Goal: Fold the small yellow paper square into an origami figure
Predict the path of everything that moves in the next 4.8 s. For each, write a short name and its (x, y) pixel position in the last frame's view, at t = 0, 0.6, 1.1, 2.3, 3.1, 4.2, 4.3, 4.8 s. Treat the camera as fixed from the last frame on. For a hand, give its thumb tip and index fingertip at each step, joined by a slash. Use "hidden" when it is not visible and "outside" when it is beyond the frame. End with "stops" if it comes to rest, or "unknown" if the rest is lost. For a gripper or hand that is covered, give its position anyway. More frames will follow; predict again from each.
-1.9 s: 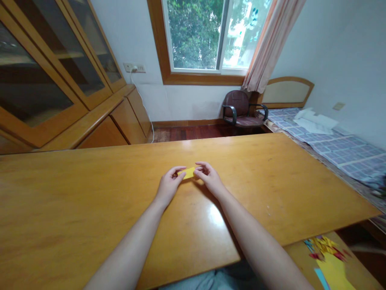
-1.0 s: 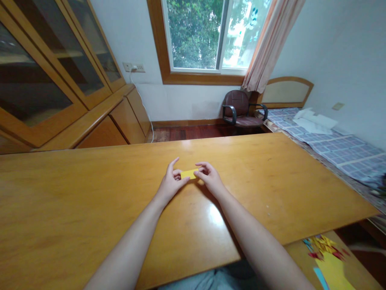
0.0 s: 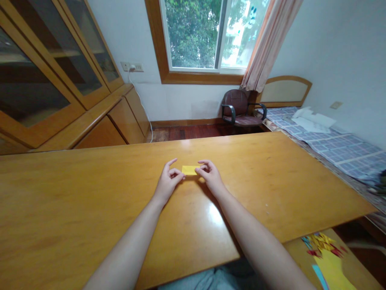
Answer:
left hand: (184, 174)/(177, 160) (186, 175)/(185, 167) (187, 175)/(185, 171) (186, 175)/(185, 171) (184, 174)/(184, 171) (186, 176)/(183, 166) (185, 175)/(182, 166) (185, 174)/(181, 165)
right hand: (196, 170)/(199, 164) (194, 173)/(195, 166) (194, 173)/(194, 170) (195, 171)/(195, 170) (191, 177)/(192, 165) (193, 175)/(196, 166) (194, 173)/(198, 165) (194, 172)/(199, 161)

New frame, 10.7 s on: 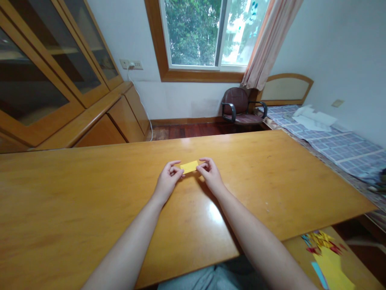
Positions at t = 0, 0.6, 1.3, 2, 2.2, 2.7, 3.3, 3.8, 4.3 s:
left hand: (183, 170)/(180, 163) (184, 171)/(183, 166) (184, 170)/(184, 168) (185, 171)/(185, 169) (186, 172)/(186, 169) (185, 172)/(185, 176) stops
right hand: (198, 167)/(201, 161) (198, 167)/(201, 162) (196, 171)/(196, 164) (196, 170)/(196, 163) (197, 169)/(196, 164) (196, 169)/(195, 164) (192, 172)/(190, 173) (192, 173)/(193, 165) (191, 174)/(192, 171)

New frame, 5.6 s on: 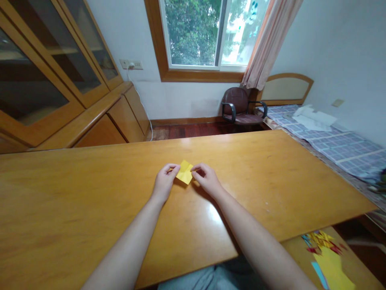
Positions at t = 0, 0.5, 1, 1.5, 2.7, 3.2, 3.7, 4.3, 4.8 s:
left hand: (180, 168)/(179, 169) (184, 171)/(180, 165) (181, 169)/(177, 164) (178, 169)/(182, 164) (186, 173)/(184, 174) (187, 174)/(182, 165) (188, 175)/(186, 168) stops
right hand: (194, 174)/(192, 172) (195, 171)/(193, 170) (196, 175)/(187, 174) (199, 174)/(192, 171) (192, 173)/(192, 174) (194, 171)/(197, 169) (194, 171)/(197, 164) (194, 172)/(196, 165) (193, 172)/(193, 166)

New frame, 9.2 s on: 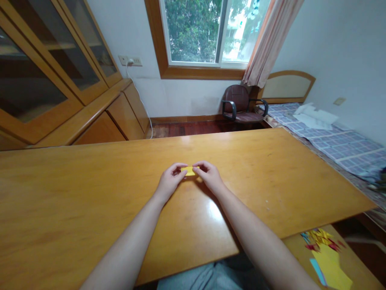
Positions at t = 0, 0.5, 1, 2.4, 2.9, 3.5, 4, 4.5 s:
left hand: (187, 171)/(187, 167) (187, 172)/(190, 169) (187, 172)/(187, 163) (185, 171)/(185, 164) (187, 172)/(186, 163) (188, 173)/(185, 163) (184, 170)/(180, 160) (187, 173)/(184, 162)

